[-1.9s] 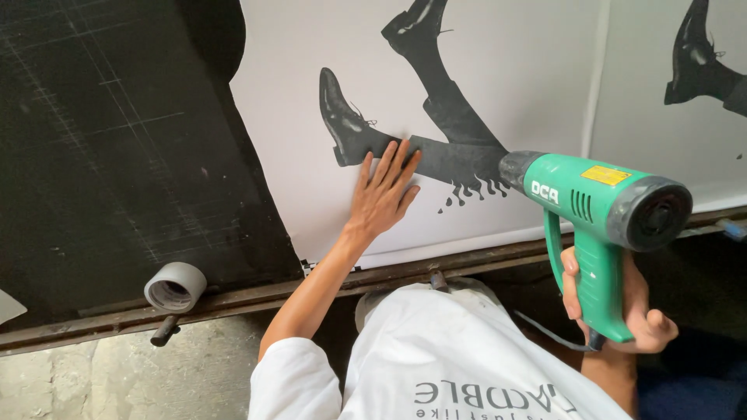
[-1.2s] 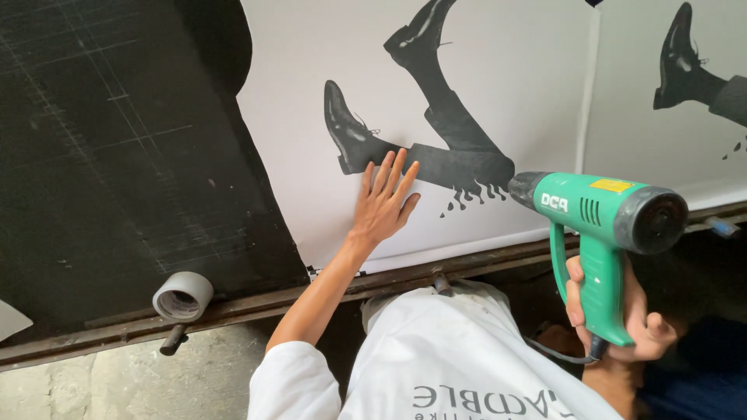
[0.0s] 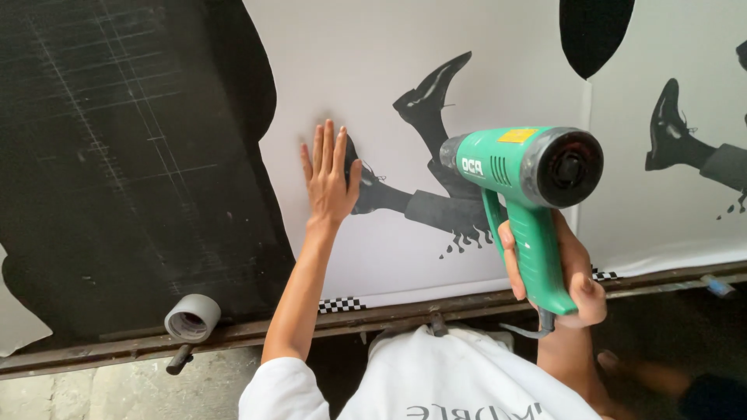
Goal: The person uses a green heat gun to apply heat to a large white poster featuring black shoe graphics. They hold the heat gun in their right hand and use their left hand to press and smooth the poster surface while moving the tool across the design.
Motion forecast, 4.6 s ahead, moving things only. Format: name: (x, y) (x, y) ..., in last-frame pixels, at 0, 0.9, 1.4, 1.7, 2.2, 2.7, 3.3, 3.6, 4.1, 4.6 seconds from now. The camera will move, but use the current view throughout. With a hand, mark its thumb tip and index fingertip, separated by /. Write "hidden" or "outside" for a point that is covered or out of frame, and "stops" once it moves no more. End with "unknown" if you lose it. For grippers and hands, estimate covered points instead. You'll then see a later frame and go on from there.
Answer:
green heat gun: (519, 181) (509, 103) (548, 55) (564, 37) (514, 85) (526, 110) (532, 154) (536, 177) (552, 199) (554, 231)
right hand: (587, 284)/(523, 202) (579, 192)/(518, 120) (618, 148)/(559, 78) (630, 134)/(571, 69) (610, 168)/(529, 111) (611, 199)/(538, 138) (620, 240)/(540, 183) (628, 262)/(545, 203) (637, 295)/(554, 234) (646, 320)/(556, 255)

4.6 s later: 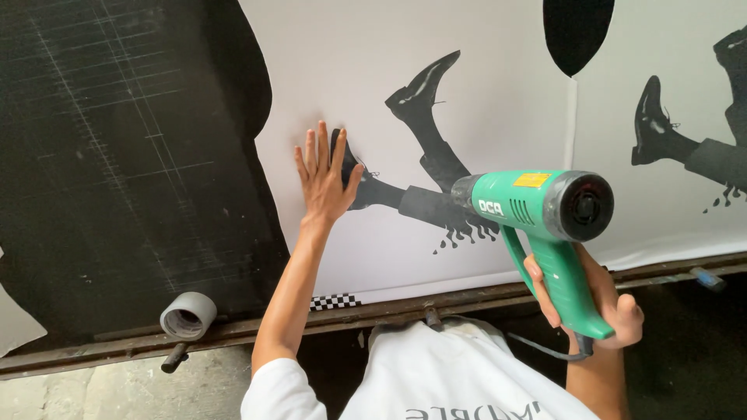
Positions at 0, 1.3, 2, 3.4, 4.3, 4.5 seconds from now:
green heat gun: (537, 216) (552, 219) (550, 241) (582, 241) (558, 283) (550, 289)
left hand: (359, 163)/(341, 130) (393, 163)/(385, 132) (428, 200)/(436, 172) (430, 199)/(434, 172) (441, 195)/(447, 168) (440, 193)/(445, 164)
right hand: (624, 297)/(540, 240) (648, 303)/(555, 240) (641, 324)/(547, 281) (651, 335)/(588, 258) (635, 369)/(558, 313) (634, 367)/(546, 332)

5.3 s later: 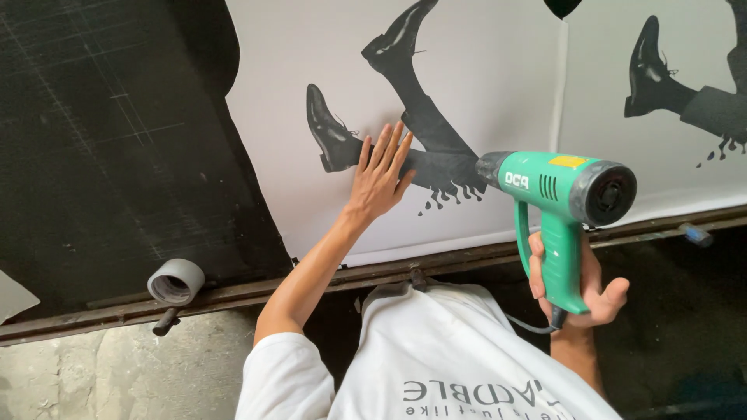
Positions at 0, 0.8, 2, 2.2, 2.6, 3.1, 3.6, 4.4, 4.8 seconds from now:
green heat gun: (557, 197) (529, 134) (529, 18) (547, 13) (669, 63) outside outside outside outside
left hand: (415, 168)/(411, 135) (410, 201)/(410, 173) (409, 204)/(410, 176) (409, 203)/(411, 176) (426, 193)/(425, 168) (565, 111)/(569, 78) (578, 100)/(575, 70) (579, 101)/(575, 70) (553, 79)/(550, 47)
right hand: (627, 285)/(557, 219) (609, 222)/(530, 157) (590, 137)/(525, 53) (612, 137)/(546, 49) outside/(651, 106) outside outside outside outside

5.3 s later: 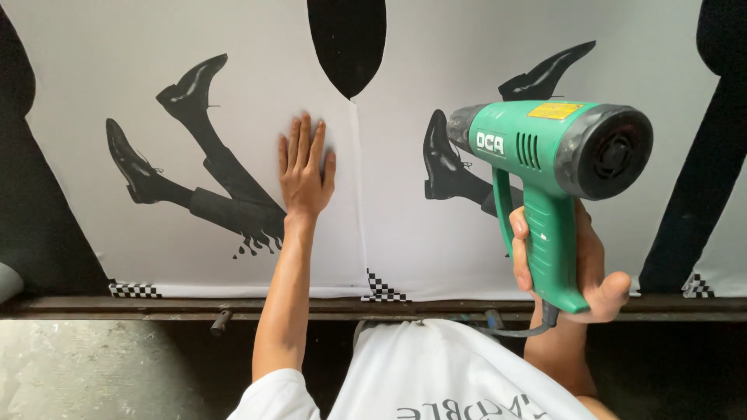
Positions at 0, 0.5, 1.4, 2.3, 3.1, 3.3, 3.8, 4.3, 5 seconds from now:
green heat gun: (543, 161) (542, 146) (530, 204) (530, 229) (527, 175) (527, 160) (543, 182) (555, 214) (552, 244)
right hand: (625, 276)/(551, 187) (616, 264)/(548, 174) (608, 310)/(538, 225) (603, 328)/(526, 264) (599, 283)/(547, 198) (596, 273)/(548, 185) (622, 300)/(556, 207) (646, 322)/(553, 237) (644, 349)/(551, 270)

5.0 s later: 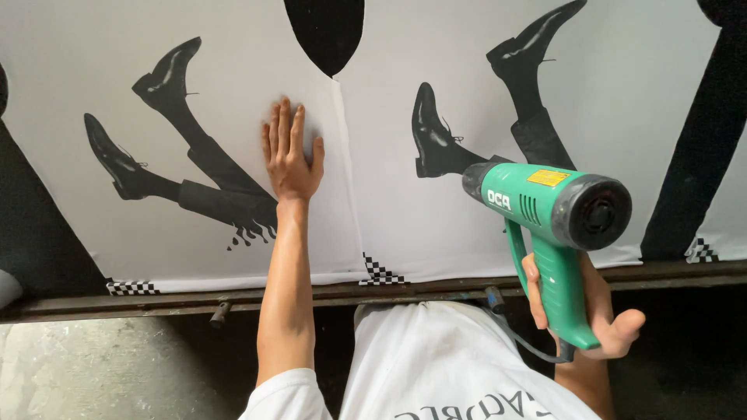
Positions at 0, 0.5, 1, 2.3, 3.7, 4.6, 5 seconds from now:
green heat gun: (544, 215) (544, 213) (551, 184) (531, 133) (554, 199) (585, 221) (604, 215)
left hand: (316, 135)/(300, 108) (317, 135)/(301, 109) (315, 134)/(301, 109) (304, 134)/(299, 108) (310, 131)/(300, 102) (314, 135)/(300, 106) (372, 174)/(354, 145)
right hand: (641, 316)/(544, 243) (637, 314)/(548, 234) (645, 289)/(555, 203) (618, 244)/(540, 164) (628, 304)/(557, 227) (675, 322)/(590, 248) (689, 324)/(600, 249)

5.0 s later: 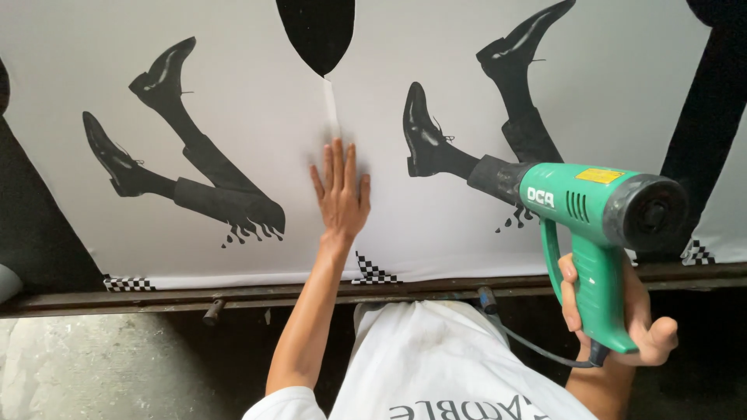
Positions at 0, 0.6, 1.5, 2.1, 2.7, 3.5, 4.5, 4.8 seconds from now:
green heat gun: (589, 213) (601, 221) (597, 222) (602, 221) (594, 239) (590, 199) (513, 207) (586, 212)
left hand: (365, 173)/(348, 144) (391, 180)/(379, 154) (388, 181)/(379, 155) (389, 183)/(379, 156) (389, 182)/(380, 156) (389, 186)/(379, 157) (390, 195)/(379, 168) (389, 187)/(379, 160)
right hand: (670, 323)/(586, 248) (690, 331)/(605, 244) (694, 335)/(606, 243) (696, 331)/(607, 238) (696, 343)/(596, 259) (669, 309)/(600, 219) (579, 310)/(516, 238) (648, 332)/(595, 236)

